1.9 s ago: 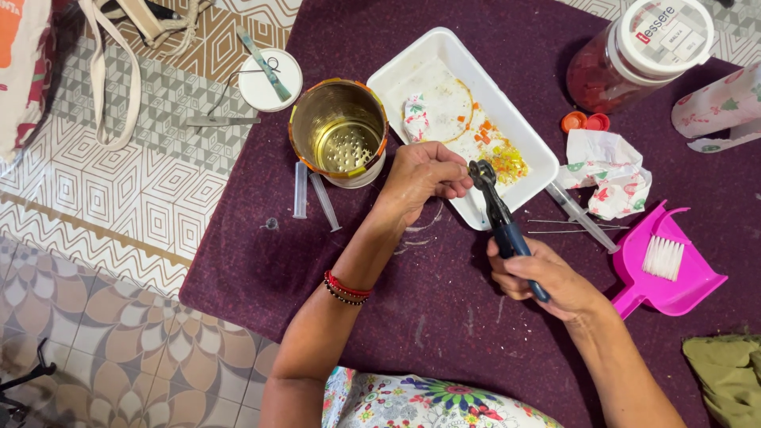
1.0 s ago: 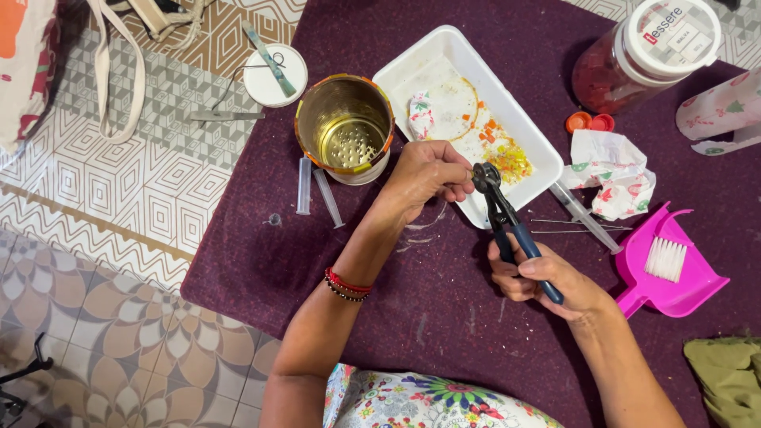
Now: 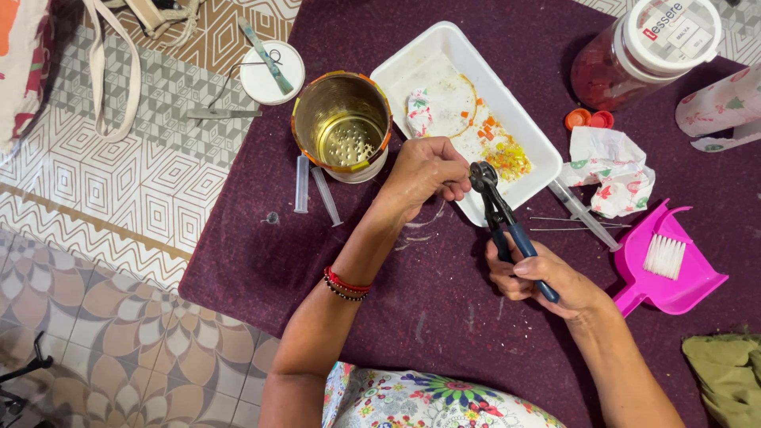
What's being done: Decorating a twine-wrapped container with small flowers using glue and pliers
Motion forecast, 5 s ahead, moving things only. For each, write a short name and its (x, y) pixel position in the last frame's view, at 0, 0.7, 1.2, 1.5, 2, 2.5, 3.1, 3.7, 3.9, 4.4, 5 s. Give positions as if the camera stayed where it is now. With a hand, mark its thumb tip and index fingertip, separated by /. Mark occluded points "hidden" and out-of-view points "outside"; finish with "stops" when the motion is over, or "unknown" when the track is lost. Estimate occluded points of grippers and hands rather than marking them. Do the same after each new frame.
blue-handled nipper pliers: (503, 224) (503, 227) (502, 226) (502, 226) (504, 224) (523, 217) (513, 219) (508, 223) (507, 222) (506, 221) (531, 211)
right hand: (518, 275)/(489, 256) (517, 284)/(485, 260) (514, 282)/(486, 260) (514, 281)/(486, 260) (511, 276)/(489, 259) (533, 266)/(497, 245) (525, 274)/(492, 248) (522, 279)/(490, 255) (518, 276)/(488, 255) (509, 271)/(492, 258) (543, 262)/(501, 236)

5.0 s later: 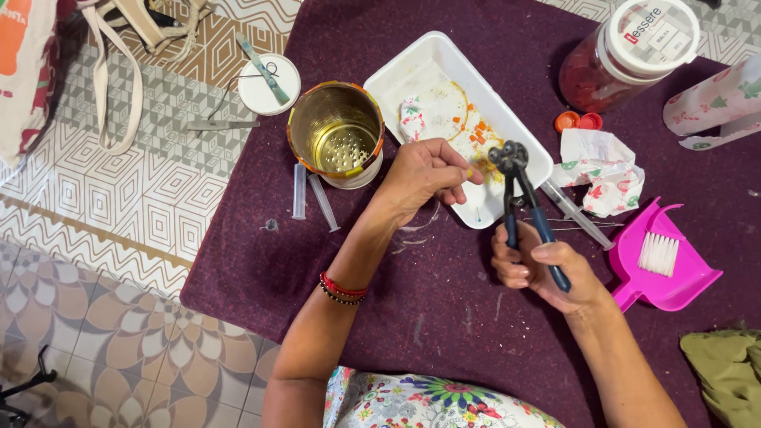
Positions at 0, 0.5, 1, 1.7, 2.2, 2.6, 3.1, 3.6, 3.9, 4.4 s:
blue-handled nipper pliers: (522, 212) (520, 211) (513, 216) (502, 223) (500, 222) (507, 218) (512, 218) (504, 224) stops
left hand: (467, 175)/(467, 166) (461, 163)/(478, 150) (466, 173)/(470, 162) (469, 180)/(469, 169) (469, 177)/(469, 167) (470, 177)/(471, 163) (466, 174)/(466, 164) stops
right hand: (535, 260)/(494, 237) (531, 259)/(493, 235) (522, 266)/(487, 239) (511, 278)/(486, 255) (505, 273)/(486, 255) (522, 269)/(482, 247) (524, 268)/(485, 242) (518, 278)/(485, 252) (515, 278)/(482, 253) (507, 269)/(484, 253)

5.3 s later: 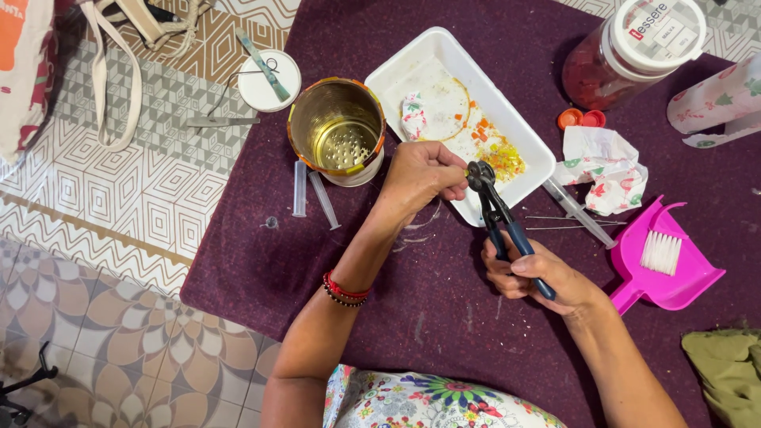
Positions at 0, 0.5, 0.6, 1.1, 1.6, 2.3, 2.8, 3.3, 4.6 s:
blue-handled nipper pliers: (501, 222) (500, 224) (500, 224) (500, 224) (498, 225) (518, 212) stops
small yellow mosaic piece: (466, 174) (466, 174) (466, 174) (467, 174) (465, 174) (469, 167) (475, 162) (477, 160) (469, 159)
left hand: (464, 178)/(466, 168) (466, 179)/(467, 170) (466, 178)/(466, 170) (467, 178)/(465, 171) (466, 177)/(464, 170) (465, 177)/(472, 156) (461, 165)/(477, 153) (477, 168)/(481, 151) (475, 169)/(470, 152)
right hand: (516, 274)/(484, 254) (513, 275)/(482, 255) (513, 274)/(482, 254) (512, 276)/(484, 256) (511, 276)/(481, 253) (526, 258)/(495, 239) stops

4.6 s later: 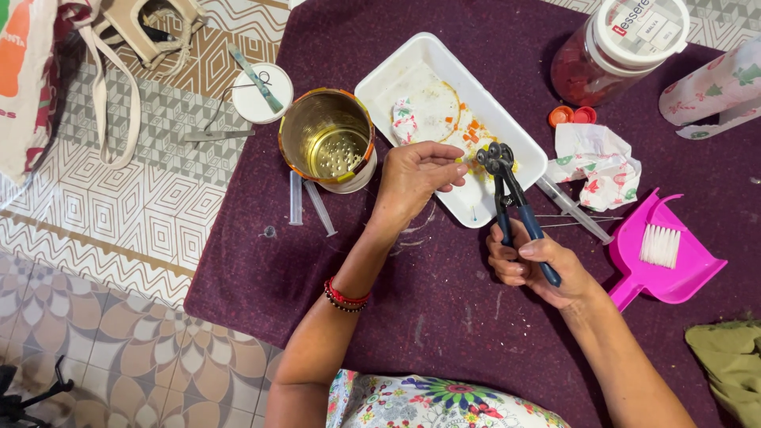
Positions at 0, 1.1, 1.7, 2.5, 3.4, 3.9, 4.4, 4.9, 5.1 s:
blue-handled nipper pliers: (514, 210) (502, 217) (499, 220) stops
right hand: (524, 257)/(491, 235) (514, 270)/(482, 244) (511, 273)/(482, 248) (509, 271)/(482, 249) stops

